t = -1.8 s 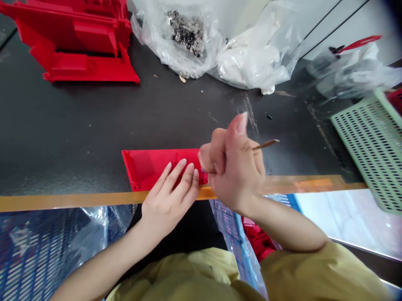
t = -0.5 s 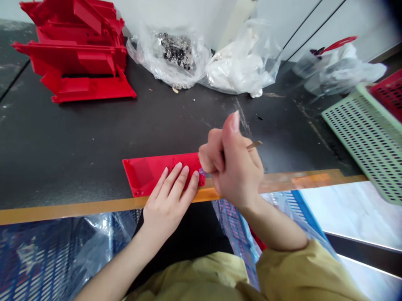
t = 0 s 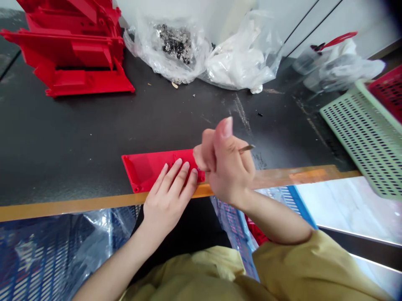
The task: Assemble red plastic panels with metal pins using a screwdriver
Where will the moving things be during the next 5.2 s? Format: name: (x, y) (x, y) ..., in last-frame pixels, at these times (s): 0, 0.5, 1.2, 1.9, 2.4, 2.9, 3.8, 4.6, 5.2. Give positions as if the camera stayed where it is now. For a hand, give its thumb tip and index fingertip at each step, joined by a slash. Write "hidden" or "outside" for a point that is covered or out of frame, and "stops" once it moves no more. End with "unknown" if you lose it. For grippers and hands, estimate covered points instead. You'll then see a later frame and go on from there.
purple-handled screwdriver: (227, 159) (247, 161) (215, 155) (258, 146) (235, 153) (231, 154) (262, 147) (227, 160) (307, 136)
right hand: (219, 124)/(216, 172) (283, 98)/(246, 165) (200, 116)/(207, 162) (319, 72)/(255, 150) (240, 109)/(231, 160) (223, 118)/(223, 165) unknown

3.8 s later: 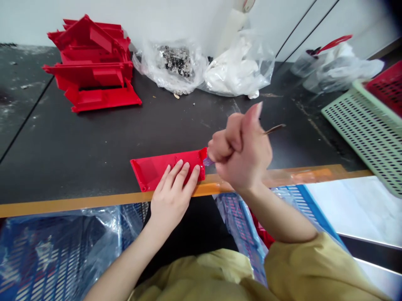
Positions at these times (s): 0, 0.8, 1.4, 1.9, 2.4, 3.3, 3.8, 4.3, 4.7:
purple-handled screwdriver: (241, 145) (218, 158) (278, 136) (248, 135) (219, 141) (218, 134) (222, 129) (221, 137) (219, 132)
right hand: (267, 91)/(241, 150) (211, 134)/(210, 167) (358, 69)/(280, 138) (300, 78)/(242, 136) (222, 103)/(217, 152) (231, 92)/(222, 143) (212, 98)/(211, 125) (216, 80)/(220, 140) (215, 82)/(223, 143)

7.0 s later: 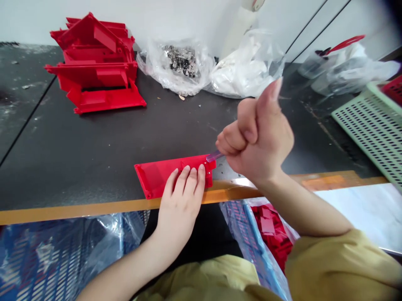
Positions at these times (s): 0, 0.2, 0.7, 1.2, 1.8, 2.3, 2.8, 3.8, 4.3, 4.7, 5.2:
purple-handled screwdriver: (242, 140) (234, 145) (224, 144) (217, 144) (240, 140) (236, 142) (226, 154) (234, 144) (231, 150) (234, 138) (232, 146)
right hand: (271, 70)/(253, 140) (249, 86)/(242, 148) (206, 99)/(223, 148) (203, 96)/(216, 148) (271, 79)/(250, 140) (244, 91)/(241, 152) (216, 127)/(222, 169) (242, 95)/(240, 149) (225, 113)/(229, 162) (247, 92)/(242, 147) (228, 101)/(236, 155)

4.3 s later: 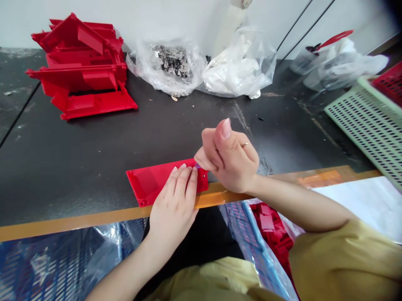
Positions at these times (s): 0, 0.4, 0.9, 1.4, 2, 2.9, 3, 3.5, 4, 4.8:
purple-handled screwdriver: (222, 156) (225, 142) (222, 151) (209, 148) (247, 135) (211, 148) (209, 148) (231, 141) (219, 145) (220, 141)
right hand: (213, 117)/(222, 167) (235, 92)/(235, 151) (215, 104)/(228, 159) (190, 102)/(216, 153) (276, 54)/(270, 127) (191, 106)/(217, 155) (189, 106)/(214, 156) (248, 64)/(242, 140) (215, 94)/(224, 152) (225, 84)/(230, 142)

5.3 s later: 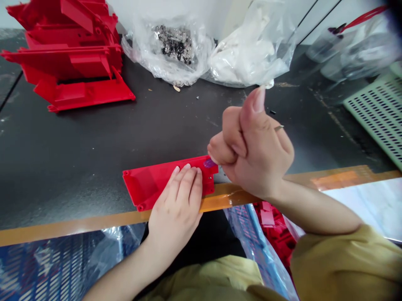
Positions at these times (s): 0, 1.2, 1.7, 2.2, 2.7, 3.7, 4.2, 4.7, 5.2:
purple-handled screwdriver: (242, 146) (238, 146) (238, 166) (213, 171) (258, 144) (237, 157) (240, 160) (245, 152) (240, 161)
right hand: (244, 75)/(246, 153) (248, 68)/(245, 155) (235, 123)/(237, 180) (185, 128)/(214, 174) unknown

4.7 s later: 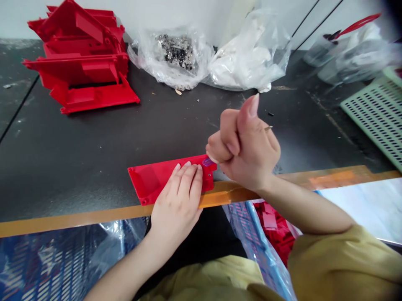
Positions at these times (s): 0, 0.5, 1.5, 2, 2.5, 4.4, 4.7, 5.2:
purple-handled screwdriver: (236, 145) (232, 153) (325, 180) (330, 192) hidden hidden hidden hidden
left hand: (196, 192)/(201, 168) (198, 191)/(199, 167) (195, 194)/(205, 168) (200, 195)/(207, 177) (202, 198)/(207, 181) unknown
right hand: (243, 88)/(237, 151) (225, 105)/(233, 165) unknown

